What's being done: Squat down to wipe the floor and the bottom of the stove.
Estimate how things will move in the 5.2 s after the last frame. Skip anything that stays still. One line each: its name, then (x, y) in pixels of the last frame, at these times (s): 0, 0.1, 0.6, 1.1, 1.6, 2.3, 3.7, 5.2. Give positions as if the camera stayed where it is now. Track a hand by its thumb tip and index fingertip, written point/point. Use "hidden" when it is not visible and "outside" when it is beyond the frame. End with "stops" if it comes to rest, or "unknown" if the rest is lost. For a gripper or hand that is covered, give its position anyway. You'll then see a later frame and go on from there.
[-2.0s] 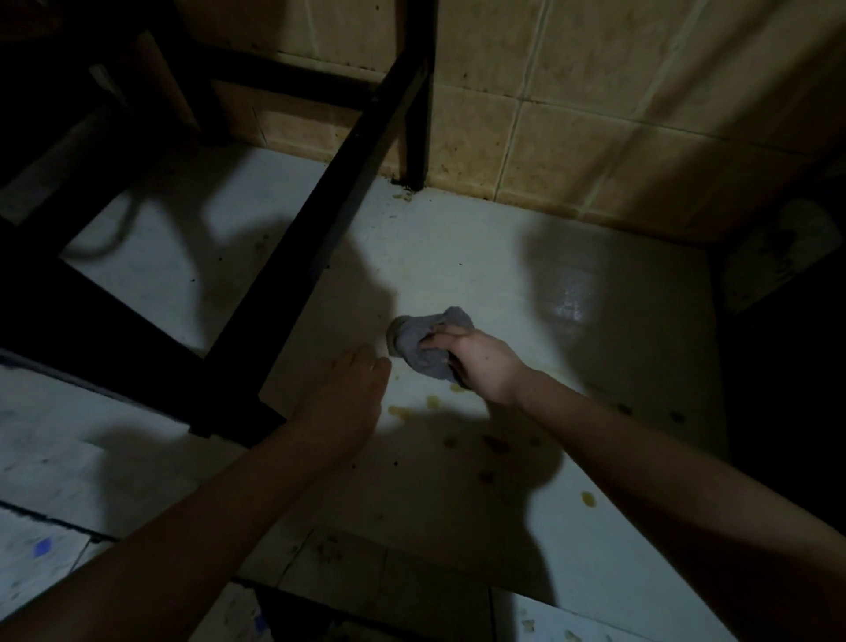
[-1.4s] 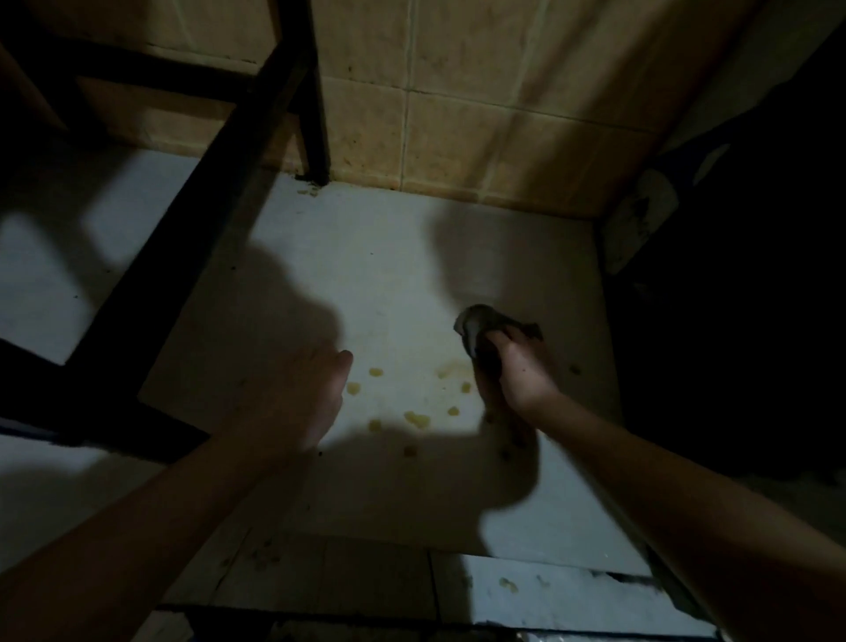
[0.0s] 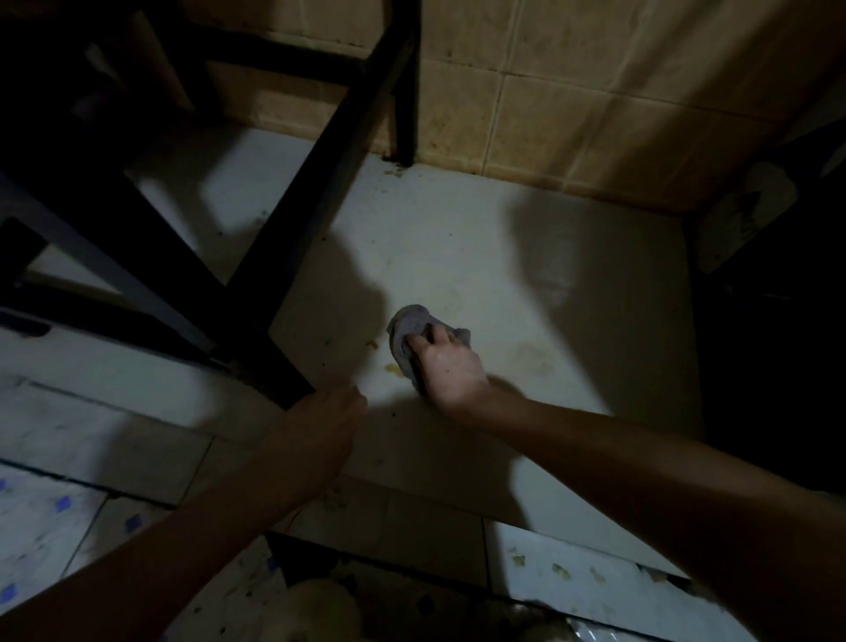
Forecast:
gray cleaning cloth: (416, 334) (404, 337) (400, 379) (507, 403) (621, 435) (502, 408) (405, 347) (600, 448)
left hand: (348, 416)/(363, 404) (346, 418)/(362, 400) (351, 413)/(365, 400) (399, 399)/(406, 384) (434, 398)/(443, 390) (377, 416)/(384, 410) (323, 442)/(341, 420) (438, 404)/(448, 396)
right hand: (424, 369)/(410, 332) (414, 371)/(397, 333) (423, 396)/(402, 386) (536, 435)/(509, 412) (636, 465)/(616, 429) (501, 426)/(501, 399) (425, 362)/(400, 341) (628, 492)/(596, 448)

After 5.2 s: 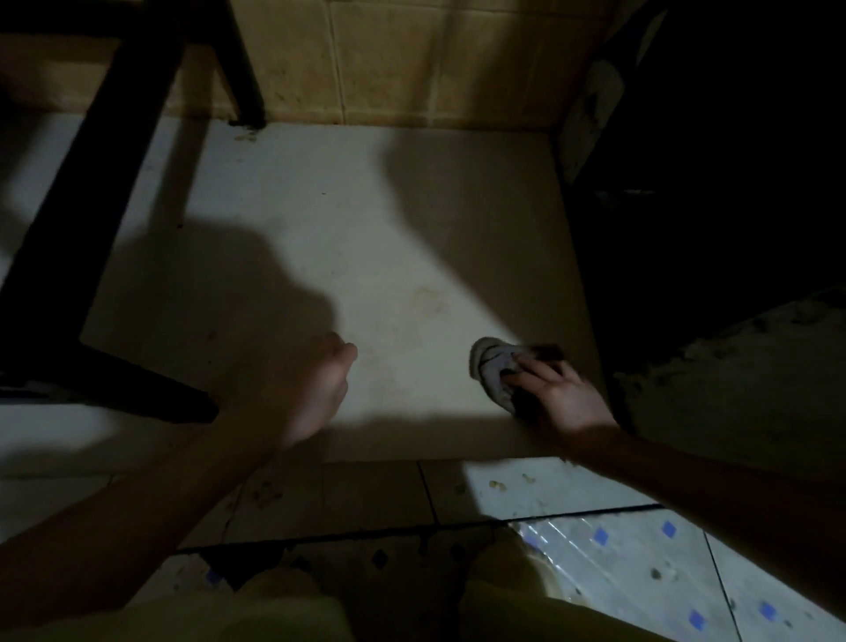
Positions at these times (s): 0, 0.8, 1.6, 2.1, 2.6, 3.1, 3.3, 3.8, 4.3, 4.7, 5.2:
gray cleaning cloth: (502, 367) (530, 360) (379, 239) (344, 297) (426, 215) (311, 255) (314, 275) (406, 236) (336, 204) (323, 294) (383, 238)
left hand: (336, 369)/(346, 359) (337, 340)/(345, 333) (296, 307)/(296, 292) (265, 317)/(265, 316) (265, 312)/(256, 339) (251, 325)/(247, 309) (250, 326)/(247, 309) (241, 341)/(240, 340) (250, 351)/(253, 343) (271, 353)/(276, 330) (274, 351)/(281, 332)
right hand: (532, 398)/(500, 368) (545, 384)/(533, 355) (380, 267)/(378, 244) (370, 324)/(346, 295) (437, 226)/(429, 212) (323, 275)/(308, 259) (329, 292)/(309, 276) (420, 255)/(408, 242) (348, 219)/(337, 206) (345, 305)/(322, 290) (402, 249)/(386, 239)

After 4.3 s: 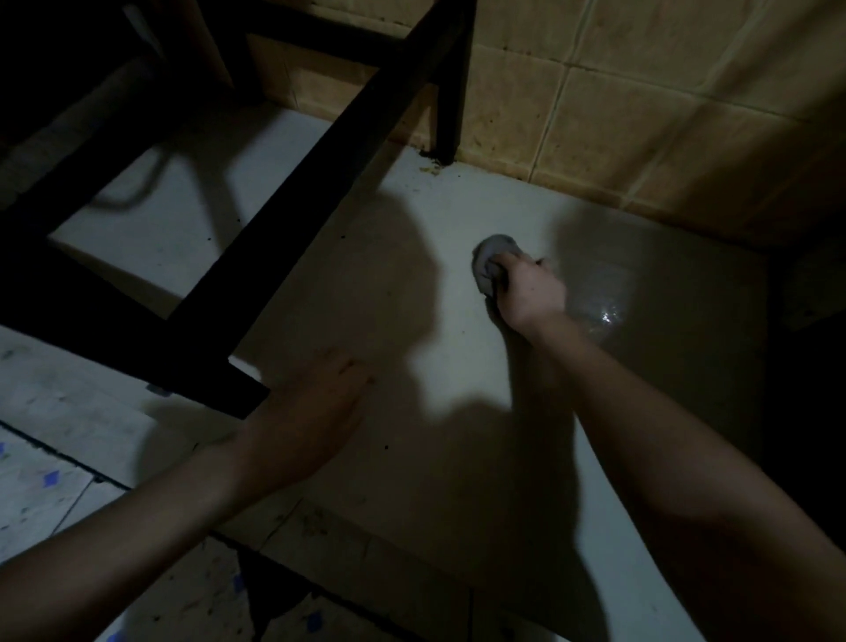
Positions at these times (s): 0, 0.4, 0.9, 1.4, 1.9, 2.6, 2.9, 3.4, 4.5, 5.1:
gray cleaning cloth: (494, 263) (448, 354) (530, 315) (509, 404) (560, 349) (438, 398) (481, 339) (419, 377) (406, 383) (397, 465)
left hand: (363, 397)/(368, 389) (378, 400)/(391, 375) (382, 399)/(394, 380) (399, 399)/(413, 376) (388, 408)/(400, 384) (366, 422)/(378, 398) (347, 436)/(360, 414) (316, 478)/(329, 454) (284, 478)/(298, 448) (315, 457)/(327, 431)
right hand: (501, 282)/(494, 264) (467, 376)/(448, 349) (547, 336)/(533, 317) (533, 446)/(508, 406) (572, 370)/(562, 350) (461, 425)/(434, 392) (496, 356)/(480, 332) (434, 408)/(414, 376) (420, 405)/(404, 370) (432, 505)/(406, 470)

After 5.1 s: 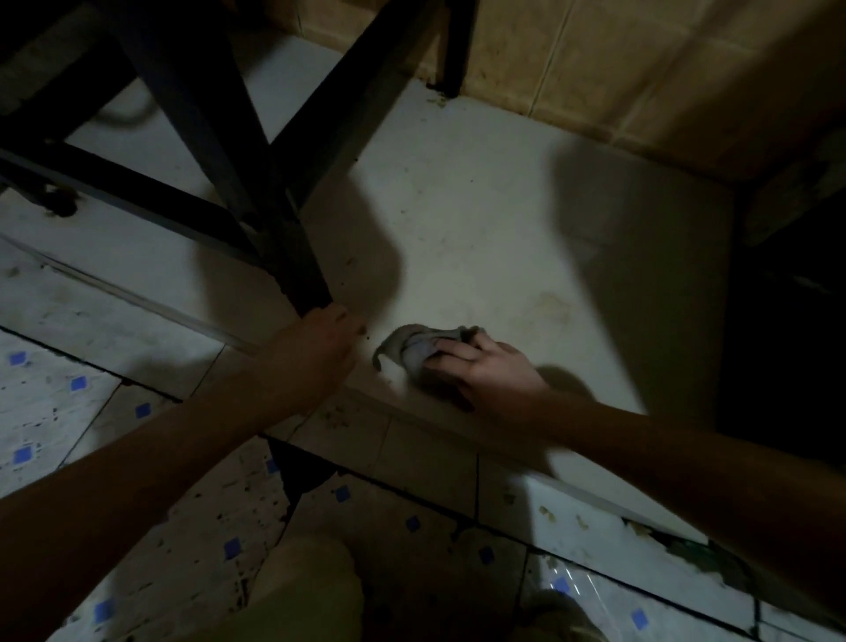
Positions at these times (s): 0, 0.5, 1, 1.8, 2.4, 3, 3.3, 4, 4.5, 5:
gray cleaning cloth: (418, 352) (582, 332) (440, 378) (621, 416) (570, 412) (444, 385) (433, 390) (286, 400) outside hidden
left hand: (352, 334)/(358, 317) (398, 330)/(399, 321) (386, 328)/(386, 319) (445, 347)/(455, 331) (437, 339)/(445, 322) (377, 342)/(381, 327) (358, 352)/(359, 348) outside/(6, 412) outside unknown
right hand: (449, 384)/(425, 357) (593, 356)/(586, 325) (451, 424)/(435, 374) (626, 445)/(621, 412) (570, 442)/(567, 413) (458, 422)/(433, 384) (460, 427)/(425, 390) (304, 399)/(269, 379) outside unknown

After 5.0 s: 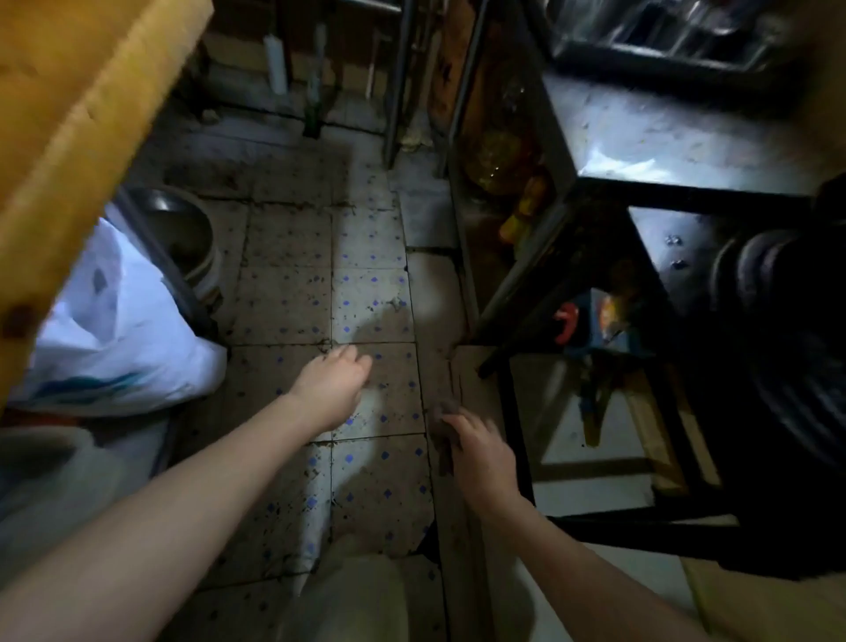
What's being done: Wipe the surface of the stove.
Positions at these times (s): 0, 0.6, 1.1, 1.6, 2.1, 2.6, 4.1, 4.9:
gray cleaning cloth: (446, 426) (621, 420) outside outside (745, 399) (823, 478) (667, 243) (673, 215)
left hand: (359, 377)/(365, 357) (490, 335)/(505, 306) (643, 370)/(687, 342) (689, 375)/(723, 350) (667, 361)/(688, 328) (661, 326)/(685, 300) (640, 125)/(663, 128) (617, 89)/(637, 97)
right hand: (454, 441)/(443, 411) (630, 464)/(610, 429) outside outside (746, 415)/(726, 399) (836, 507)/(819, 474) (661, 246)/(677, 246) (667, 221)/(674, 218)

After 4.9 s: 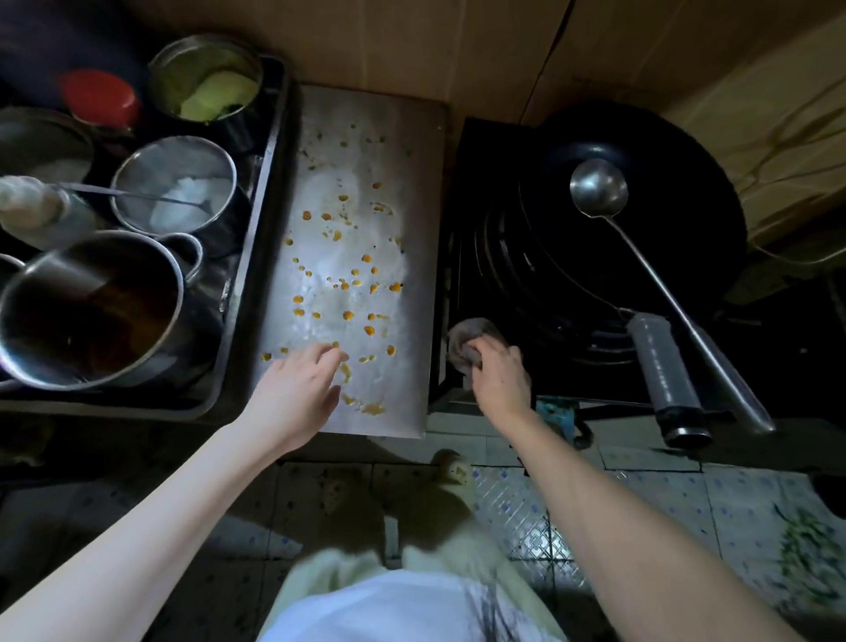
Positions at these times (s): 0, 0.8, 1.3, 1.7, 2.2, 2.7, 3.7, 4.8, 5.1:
gray cleaning cloth: (469, 344) (412, 374) (345, 391) (273, 367) (391, 349) (272, 353) (313, 303) (361, 228) (369, 200)
left hand: (341, 382)/(345, 350) (270, 448)/(277, 414) (237, 471)/(249, 432) (211, 497)/(218, 456) (225, 473)/(231, 437) (214, 493)/(221, 454) (262, 404)/(263, 374) (285, 329)/(284, 303) (288, 319)/(284, 296)
right hand: (482, 361)/(469, 341) (423, 396)/(416, 364) (348, 406)/(340, 374) (273, 397)/(254, 371) (399, 368)/(394, 340) (274, 373)/(258, 355) (329, 313)/(312, 292) (375, 229)/(361, 219) (381, 196)/(369, 192)

